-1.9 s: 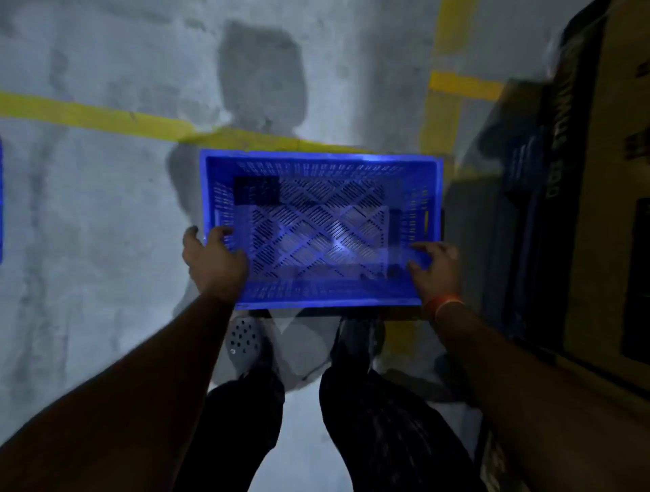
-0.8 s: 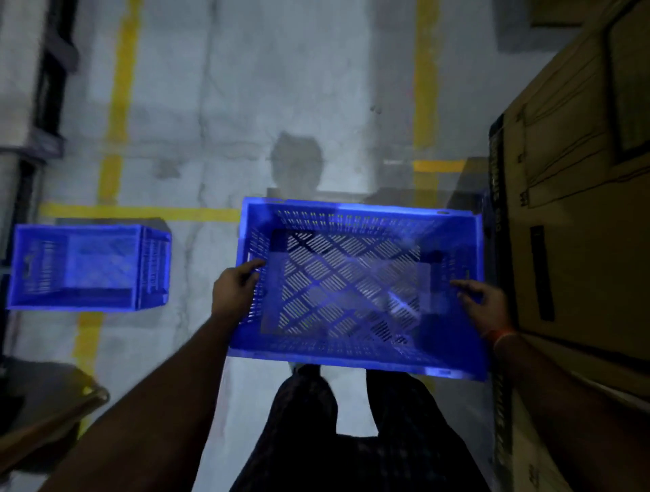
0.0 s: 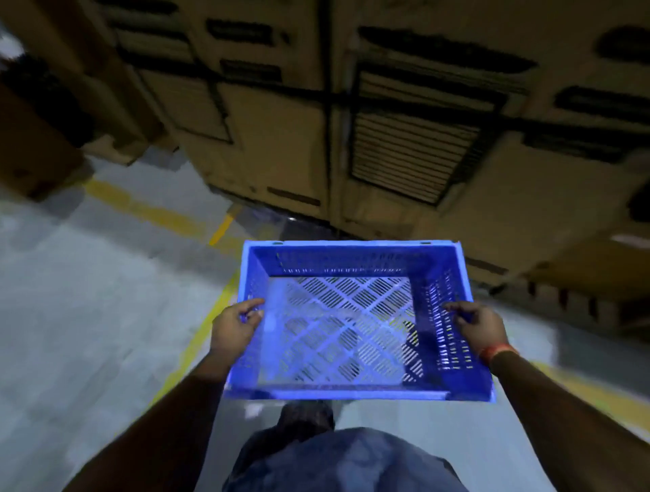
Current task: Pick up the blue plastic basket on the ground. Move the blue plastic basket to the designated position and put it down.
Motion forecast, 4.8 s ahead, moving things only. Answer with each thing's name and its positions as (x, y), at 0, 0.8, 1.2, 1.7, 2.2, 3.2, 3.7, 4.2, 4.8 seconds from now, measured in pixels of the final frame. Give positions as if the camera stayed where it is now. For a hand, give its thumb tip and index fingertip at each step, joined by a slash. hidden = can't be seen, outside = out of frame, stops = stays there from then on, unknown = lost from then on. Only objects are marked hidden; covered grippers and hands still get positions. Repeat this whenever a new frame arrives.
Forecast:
blue plastic basket: (355, 322) outside outside (628, 475) (569, 457) (566, 473) stops
left hand: (261, 318)/(262, 308) (550, 430)/(547, 417) (634, 459)/(626, 445) (567, 446)/(557, 437) (515, 432)/(510, 424) outside outside outside outside
right hand: (459, 325)/(445, 312) outside outside outside outside/(634, 481) outside outside outside outside

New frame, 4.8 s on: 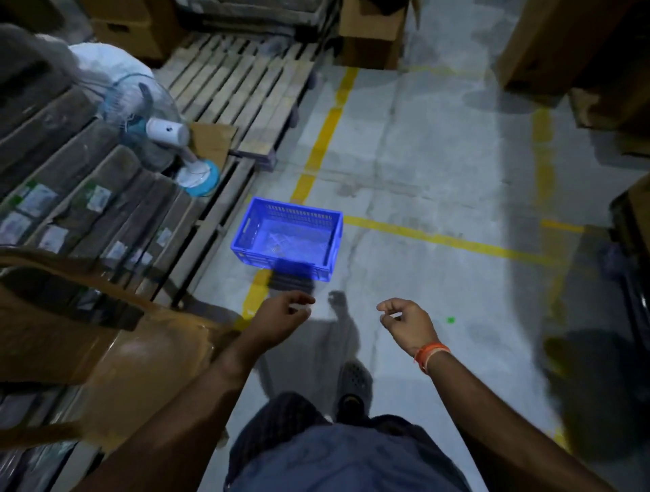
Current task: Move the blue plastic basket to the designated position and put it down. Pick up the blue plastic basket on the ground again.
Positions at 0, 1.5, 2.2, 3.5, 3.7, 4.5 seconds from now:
blue plastic basket: (288, 239) (300, 260) (306, 268) (383, 347) (411, 417) outside
left hand: (310, 312)/(315, 305) (255, 232)/(254, 230) (249, 223)/(252, 222) (363, 237)/(369, 238) (413, 314)/(419, 314) outside
right hand: (384, 319)/(377, 312) (323, 244)/(327, 239) (329, 237)/(328, 231) (397, 443)/(409, 435) outside outside

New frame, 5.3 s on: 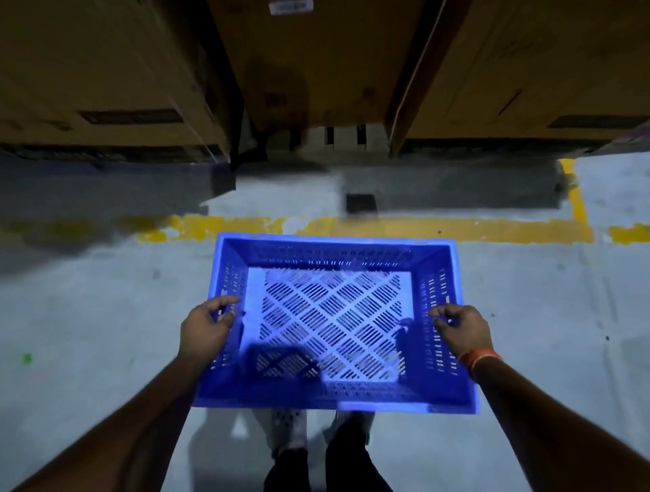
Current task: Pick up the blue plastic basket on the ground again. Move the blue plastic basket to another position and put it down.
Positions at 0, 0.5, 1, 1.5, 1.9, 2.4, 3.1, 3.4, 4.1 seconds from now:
blue plastic basket: (336, 324) (334, 294) (337, 293) (344, 291) (340, 288) (334, 287) (338, 287) (337, 288) (342, 291)
left hand: (235, 313)/(238, 304) (253, 295)/(250, 281) (257, 301)/(252, 284) (253, 304)/(250, 295) (247, 304)/(249, 297) stops
right hand: (436, 325)/(432, 322) (420, 289)/(415, 287) (415, 289)/(413, 283) (416, 289)/(415, 284) (414, 289)/(414, 284) (413, 291)/(414, 285) (413, 292)/(415, 286) (413, 293)/(413, 288) (414, 294)/(413, 291)

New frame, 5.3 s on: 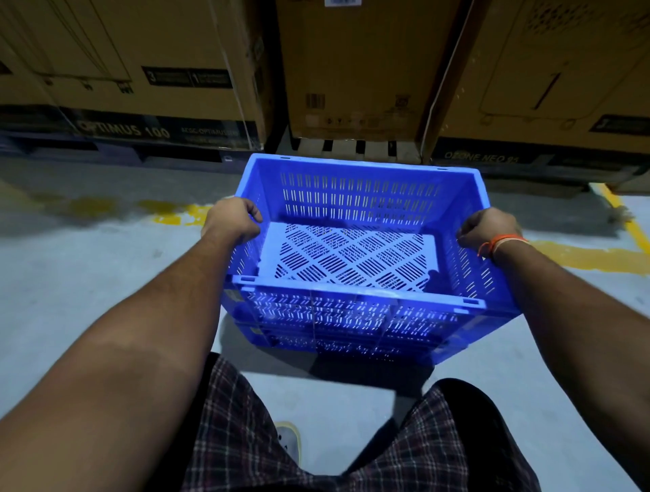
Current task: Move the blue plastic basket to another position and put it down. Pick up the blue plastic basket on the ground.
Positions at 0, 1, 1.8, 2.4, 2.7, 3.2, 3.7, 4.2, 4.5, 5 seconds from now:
left hand: (251, 230)/(256, 226) (328, 148)/(330, 145) unknown
right hand: (461, 242)/(461, 239) outside/(632, 223) unknown

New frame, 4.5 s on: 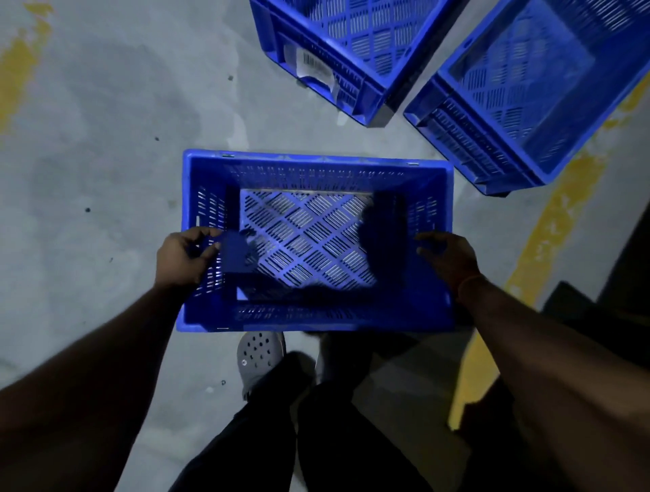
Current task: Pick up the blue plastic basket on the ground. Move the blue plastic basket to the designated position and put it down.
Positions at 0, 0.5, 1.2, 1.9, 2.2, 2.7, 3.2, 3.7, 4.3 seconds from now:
blue plastic basket: (318, 241) (280, 327) hidden hidden hidden hidden hidden hidden outside
left hand: (219, 247)/(221, 240) outside unknown
right hand: (420, 252)/(418, 241) (608, 367)/(577, 331) unknown

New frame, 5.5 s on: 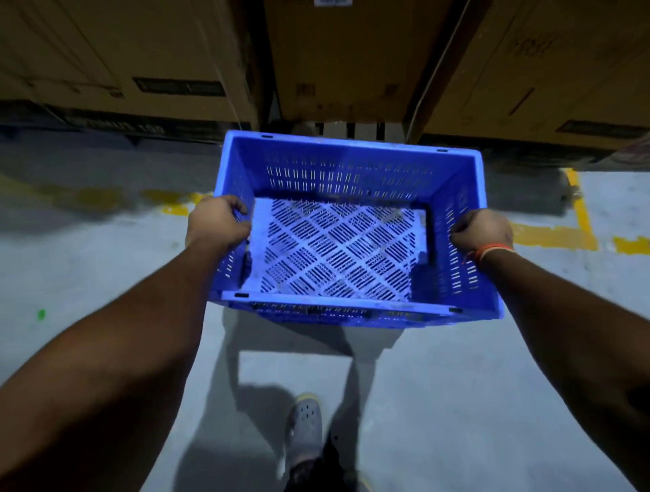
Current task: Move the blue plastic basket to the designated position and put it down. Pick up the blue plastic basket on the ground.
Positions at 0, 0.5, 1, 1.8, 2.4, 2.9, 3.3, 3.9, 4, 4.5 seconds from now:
blue plastic basket: (352, 228) (346, 228) (356, 225) (362, 234) (363, 237) (364, 238) (392, 270) stops
left hand: (245, 225)/(244, 215) (247, 223)/(241, 217) (251, 212)/(248, 204) (254, 229)/(254, 221) (254, 233)/(253, 226) (268, 252)/(249, 222) (360, 347)/(360, 324) outside outside unknown
right hand: (456, 237)/(455, 233) (460, 226)/(461, 226) (470, 216)/(470, 214) (468, 235)/(465, 235) (467, 234)/(467, 234) (457, 263)/(463, 239) (555, 409)/(550, 374) outside outside unknown

